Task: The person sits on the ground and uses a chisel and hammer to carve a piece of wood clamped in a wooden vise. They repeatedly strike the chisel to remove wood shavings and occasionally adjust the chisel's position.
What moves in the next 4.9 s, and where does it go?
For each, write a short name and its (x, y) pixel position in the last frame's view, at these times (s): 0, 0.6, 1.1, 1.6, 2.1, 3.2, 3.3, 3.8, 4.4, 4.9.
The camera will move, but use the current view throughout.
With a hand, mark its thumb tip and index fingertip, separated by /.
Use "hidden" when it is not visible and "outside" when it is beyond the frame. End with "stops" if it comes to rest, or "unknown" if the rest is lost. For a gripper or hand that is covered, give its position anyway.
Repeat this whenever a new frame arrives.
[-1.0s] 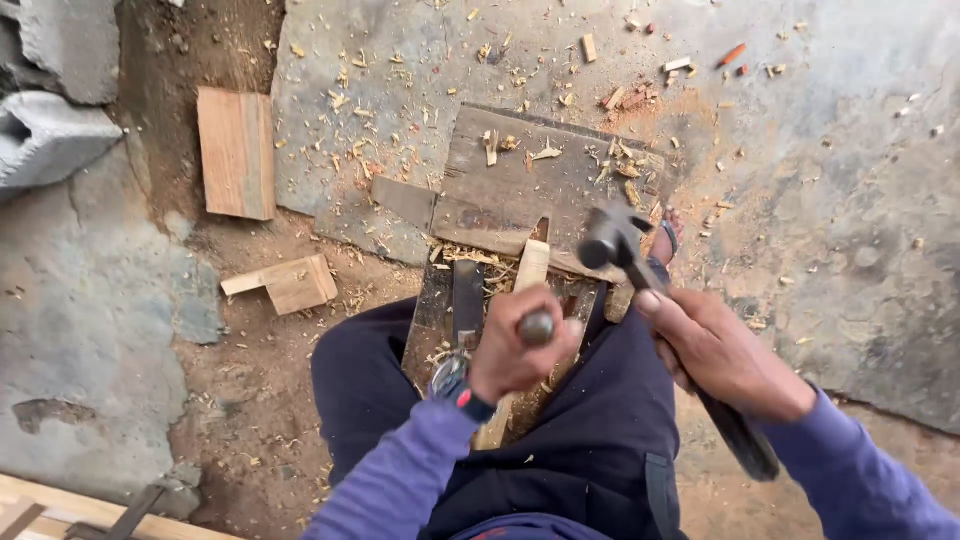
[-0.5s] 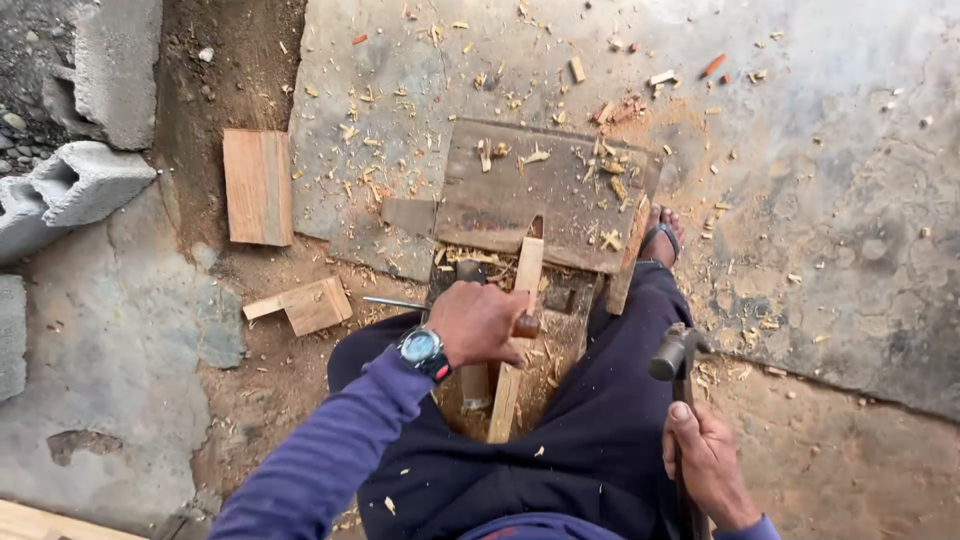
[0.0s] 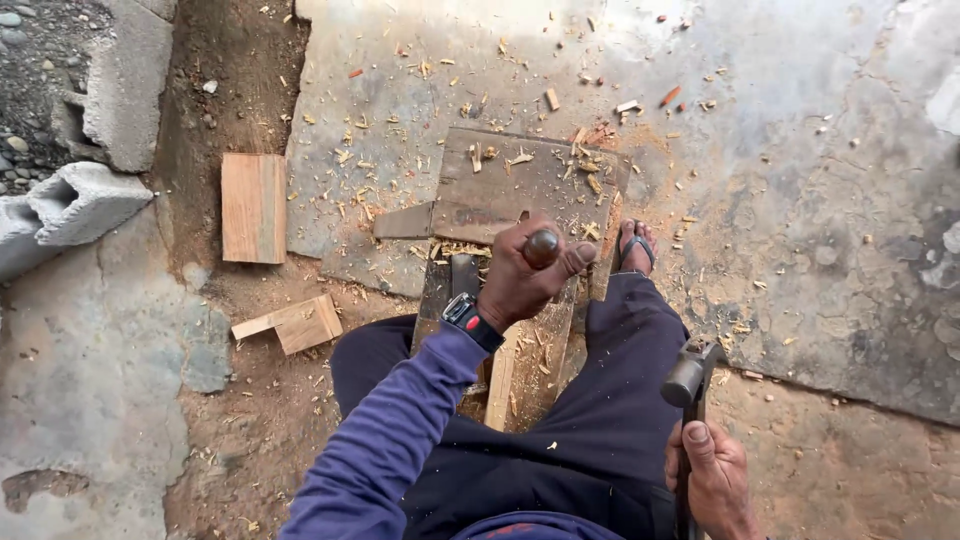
claw hammer with dark handle: (691, 420) (700, 410) (598, 359) (704, 460) (667, 421) (576, 344) (591, 356) (665, 398) (662, 375) (614, 356)
chisel with round wooden handle: (538, 252) (536, 317) (528, 313) (552, 291) (503, 274) (512, 309) (512, 277) (509, 234) (536, 302) (518, 238)
left hand: (593, 253)/(559, 258) (580, 306)/(551, 310) (566, 325)/(554, 303) (603, 273)/(565, 270) (549, 261)/(526, 272) (545, 308)/(535, 294) (549, 271)/(532, 273) (549, 208)/(525, 208) (574, 297)/(553, 305) (562, 241)/(538, 242)
right hand: (696, 424)/(674, 442) (708, 417)/(680, 419) (582, 390)/(605, 406) (668, 492)/(660, 482) (684, 426)/(647, 441) (573, 351)/(587, 374) (583, 357)/(591, 384) (676, 396)/(647, 423) (668, 379)/(642, 399) (608, 360)/(606, 383)

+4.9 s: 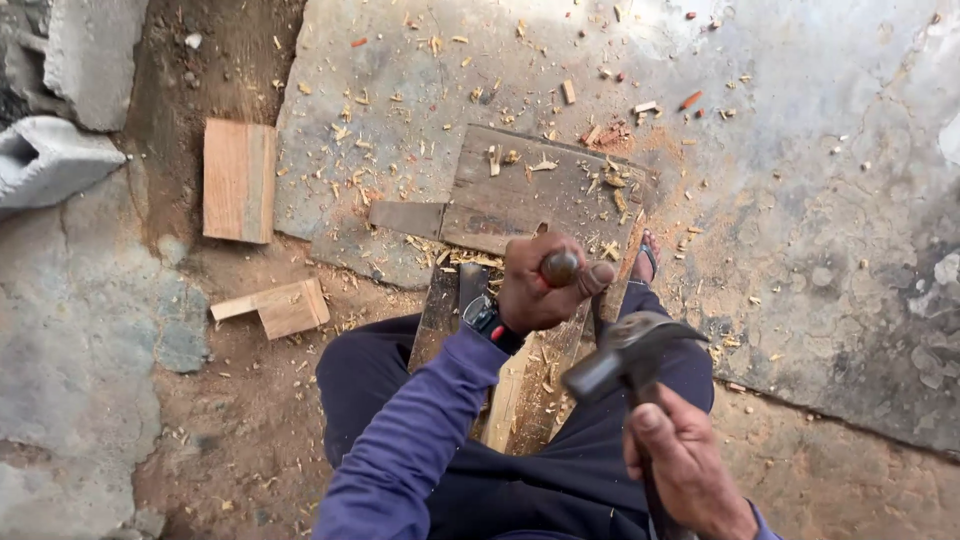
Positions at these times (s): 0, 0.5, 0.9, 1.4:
claw hammer with dark handle: (642, 405) (680, 403) (603, 341) (758, 398)
chisel with round wooden handle: (557, 270) (551, 316) (556, 310) (563, 303)
left hand: (606, 281)/(577, 277) (600, 317)/(572, 318) (578, 330)/(562, 321) (604, 291)/(576, 298)
right hand: (638, 412)/(629, 431) (691, 407)/(665, 419) (614, 373)/(634, 394) (773, 404)/(719, 391)

